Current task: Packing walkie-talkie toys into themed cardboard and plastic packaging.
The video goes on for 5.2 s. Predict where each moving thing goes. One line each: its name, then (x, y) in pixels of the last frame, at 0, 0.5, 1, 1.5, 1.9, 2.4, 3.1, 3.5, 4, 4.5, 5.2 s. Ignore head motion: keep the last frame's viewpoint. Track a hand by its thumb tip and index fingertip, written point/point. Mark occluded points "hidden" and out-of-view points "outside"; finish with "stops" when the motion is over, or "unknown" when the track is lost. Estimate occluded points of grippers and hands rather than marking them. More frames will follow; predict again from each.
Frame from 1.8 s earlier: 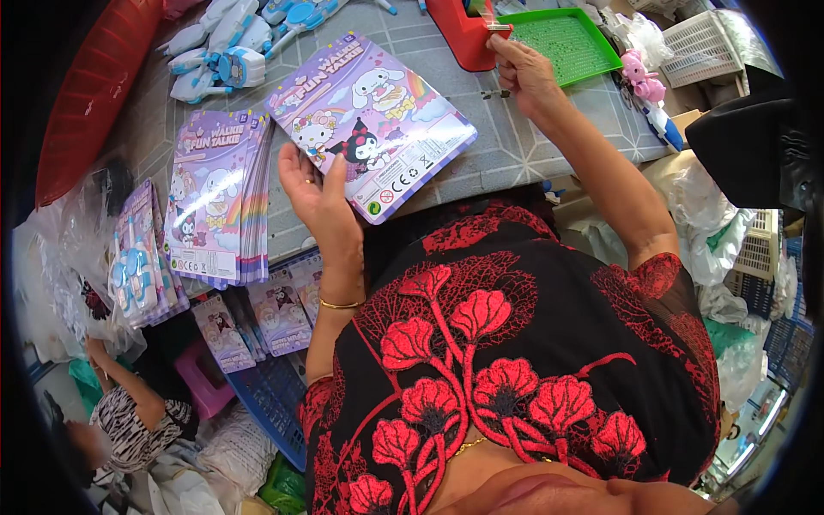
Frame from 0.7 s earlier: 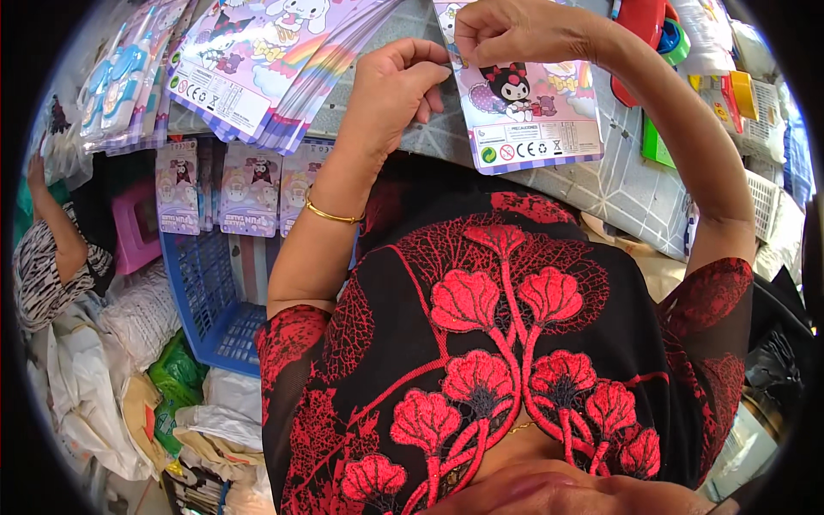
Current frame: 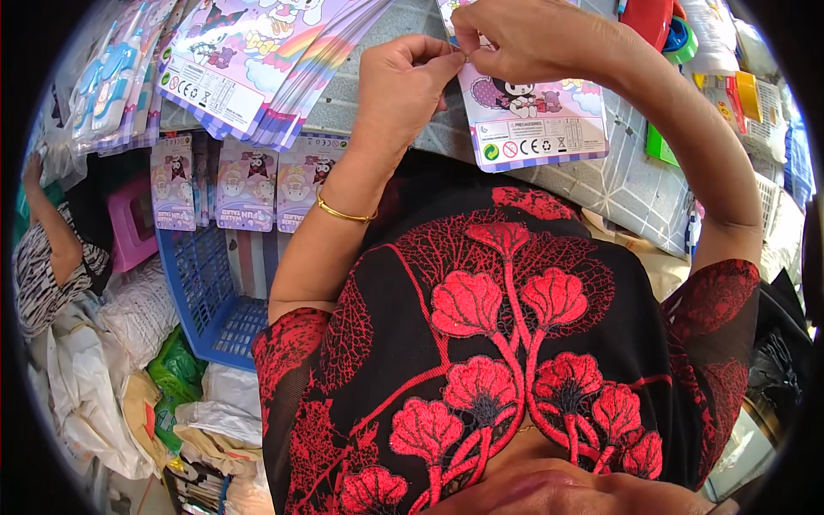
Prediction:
purple walkie-talkie blister package: (528, 80) (525, 76) (509, 70) (498, 66) (456, 57) (474, 58) (484, 66) (503, 76) (520, 95) (521, 94) (513, 97)
left hand: (463, 53)/(462, 58) (462, 55)/(457, 56) (469, 107)/(465, 119) (445, 54)/(442, 38) (413, 8)/outside (413, 34)/(411, 26) (423, 47)/(422, 38) (442, 56)/(443, 51) (458, 43)/(466, 44) (470, 44)/(477, 51) (472, 43)/(471, 62)
right hand: (484, 55)/(487, 45) (488, 42)/(527, 42) (590, 124)/(606, 101) (654, 68)/(651, 58) (632, 44)/(623, 46) (637, 50)/(625, 51) (627, 57)/(621, 62) (586, 36)/(577, 37) (491, 42)/(487, 42) (492, 42)/(487, 52) (478, 41)/(496, 59)

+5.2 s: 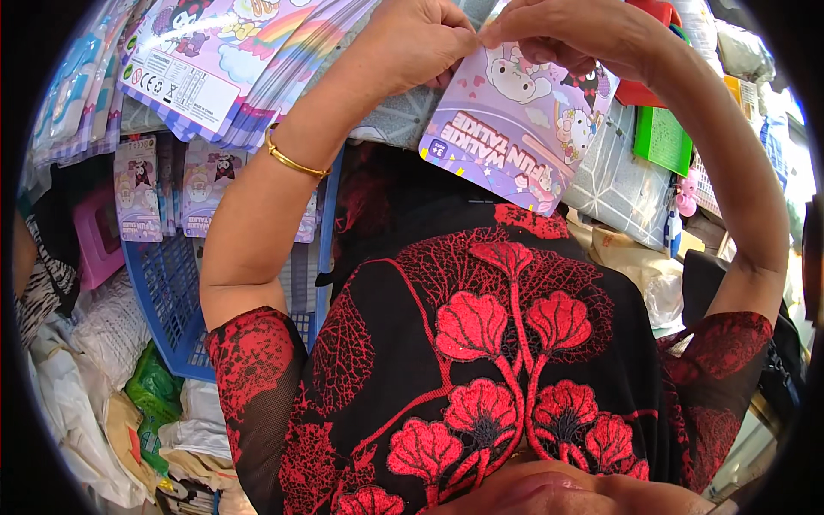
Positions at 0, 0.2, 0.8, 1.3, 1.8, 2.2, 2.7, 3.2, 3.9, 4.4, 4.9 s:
purple walkie-talkie blister package: (525, 106) (521, 107) (532, 86) (534, 80) (536, 82) (537, 82) (531, 76) (517, 73) (517, 77) (517, 74) (509, 77)
left hand: (475, 41)/(473, 61) (473, 38)/(469, 62) (484, 43)/(477, 47) (478, 30)/(476, 39) (487, 28)/(474, 37) (490, 26)/(473, 37) (490, 28)/(468, 35) (464, 35)/(451, 44) (461, 20)/(448, 38) (462, 4)/(446, 24) outside/(423, 14)
right hand: (515, 48)/(520, 67) (498, 31)/(521, 64) (542, 88)/(502, 39) (532, 73)/(502, 24) (534, 76)/(519, 35) (534, 74)/(519, 40) (535, 72)/(520, 39) (525, 83)/(516, 51) (506, 74)/(500, 49) (508, 76)/(506, 60) (510, 66)/(501, 49)

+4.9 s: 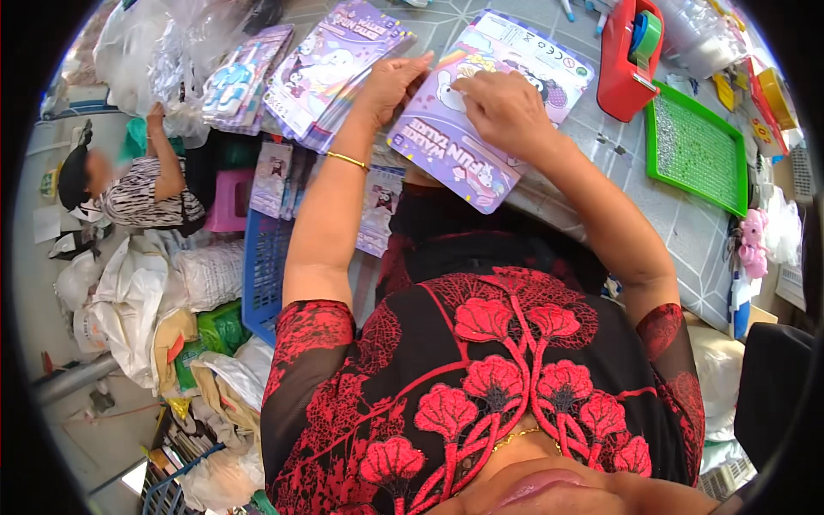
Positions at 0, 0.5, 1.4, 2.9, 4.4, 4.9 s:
purple walkie-talkie blister package: (492, 111) (486, 108) (477, 18) (233, 58) (235, 43) (235, 43)
left hand: (430, 56)/(430, 76) (445, 74)/(442, 81) (356, 35)/(382, 44) (206, 110)/(212, 98) (455, 140)/(443, 108) (455, 139)/(444, 109)
right hand: (470, 97)/(458, 85) (549, 44)/(538, 18) (541, 24)/(550, 45) (253, 58)/(273, 28) (737, 47)/(729, 39) unknown

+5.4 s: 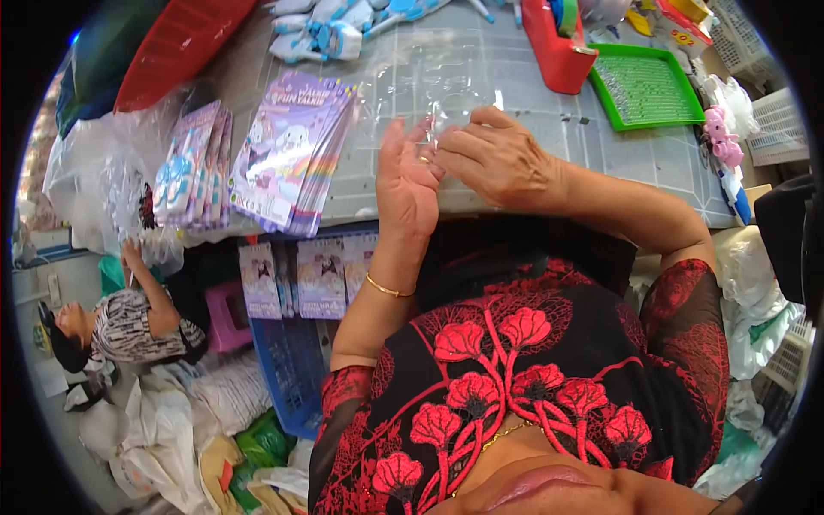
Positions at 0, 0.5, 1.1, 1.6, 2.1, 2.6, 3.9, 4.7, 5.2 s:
clear plastic blister tray: (431, 100) (433, 110) (456, 115) (464, 136) (459, 127) (445, 124) (433, 130) stops
white and blue toy walkie-talkie: hidden hidden hidden (428, 118) (420, 127) (416, 126) (404, 133) stops
white and blue toy walkie-talkie: hidden hidden hidden hidden (406, 8) (417, 23) (492, 102) (461, 133) (456, 140)
left hand: (390, 134)/(407, 114) (403, 158)/(399, 143) (393, 153)/(404, 141) (421, 161)/(427, 142) (410, 153)/(414, 144) (408, 149)/(421, 139) (414, 157)/(412, 147) (424, 164)/(415, 145) (415, 166)/(411, 150)
right hand: (460, 172)/(455, 162) (474, 39)/(467, 23) (474, 4)/outside (466, 76)/(453, 74) (447, 16)/(432, 4) (438, 30)/(429, 8) (509, 96)/(509, 111) (478, 153)/(460, 104) (480, 174)/(456, 130)

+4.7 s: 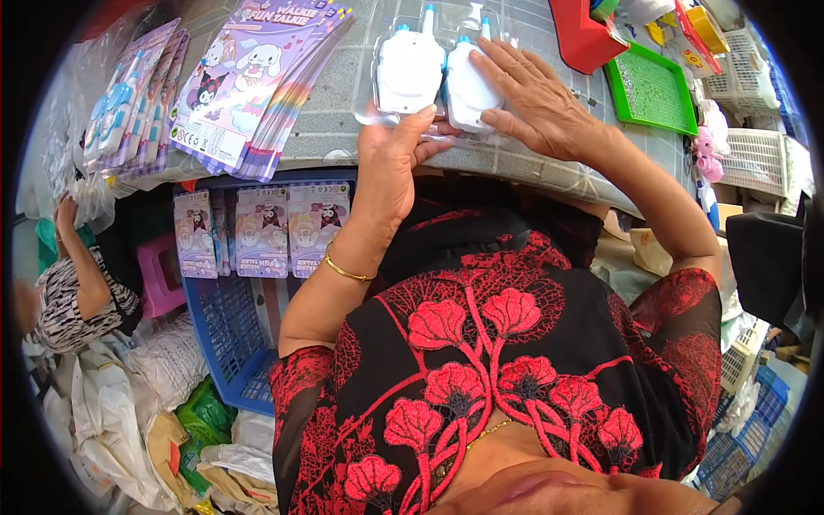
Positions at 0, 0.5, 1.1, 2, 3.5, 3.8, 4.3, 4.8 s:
clear plastic blister tray: (440, 71) (440, 77) (428, 92) (430, 112) (389, 92) (398, 96) (397, 101) (394, 106)
white and blue toy walkie-talkie: (409, 70) (407, 74) (391, 89) (393, 82) (362, 50) (362, 50) (381, 54) (376, 59)
white and blue toy walkie-talkie: (474, 85) (473, 92) (458, 106) (418, 119) (361, 111) (364, 114) (357, 100) (357, 101)
purple printed backing card: (245, 80) (245, 80) (245, 76) (422, 30) (553, 165) (547, 156) (541, 159) (534, 162)
left hand: (427, 110)/(413, 87) (416, 111)/(408, 92) (408, 136)/(394, 111) (344, 93)/(350, 86) (463, 53)/(466, 47) (469, 57)/(469, 48) (446, 184)/(446, 159) (439, 170)/(447, 163)
right hand: (488, 112)/(477, 54) (493, 136)/(474, 80) (349, 5)/outside (536, 20)/(519, 9) (622, 217)/(608, 201) (615, 204)/(603, 192) (617, 190)/(608, 178) (614, 193)/(606, 179)

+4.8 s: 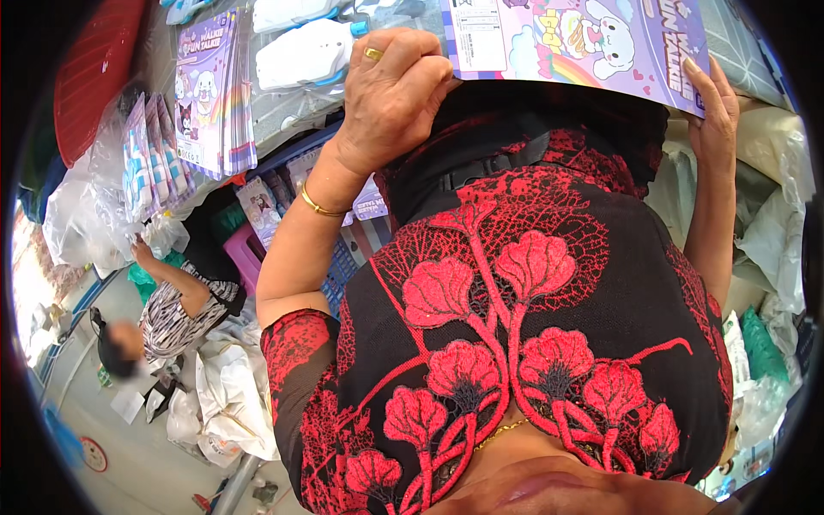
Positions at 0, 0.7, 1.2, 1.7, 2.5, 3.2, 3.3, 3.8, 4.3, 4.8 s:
clear plastic blister tray: (348, 36) (351, 31) (354, 26) (349, 19) (356, 14) (361, 18) (364, 20) (376, 16) (379, 11) (384, 8)
white and blue toy walkie-talkie: (294, 8) (289, 5) outside outside (273, 6) (279, 16) (279, 17) (284, 21) hidden hidden
white and blue toy walkie-talkie: (305, 54) (309, 48) (305, 42) (282, 58) (277, 62) (298, 64) (301, 65) (313, 66) hidden hidden
purple printed backing card: (573, 35) (588, 32) (570, 36) (561, 17) outside outside outside outside outside outside
left hand: (445, 79)/(445, 69) (459, 78)/(471, 64) (455, 67)/(459, 59) (397, 13)/outside (401, 9)/outside (280, 44)/(225, 38) (281, 46)/(229, 37) (296, 38)/(255, 27) (289, 36)/(260, 21) (284, 32)/(261, 17)
right hand: (694, 64)/(678, 47) (700, 69)/(690, 47) (686, 69)/(679, 49) (671, 67)/(655, 45) (584, 14)/(572, 16) outside/(569, 3) outside/(566, 1) outside outside outside

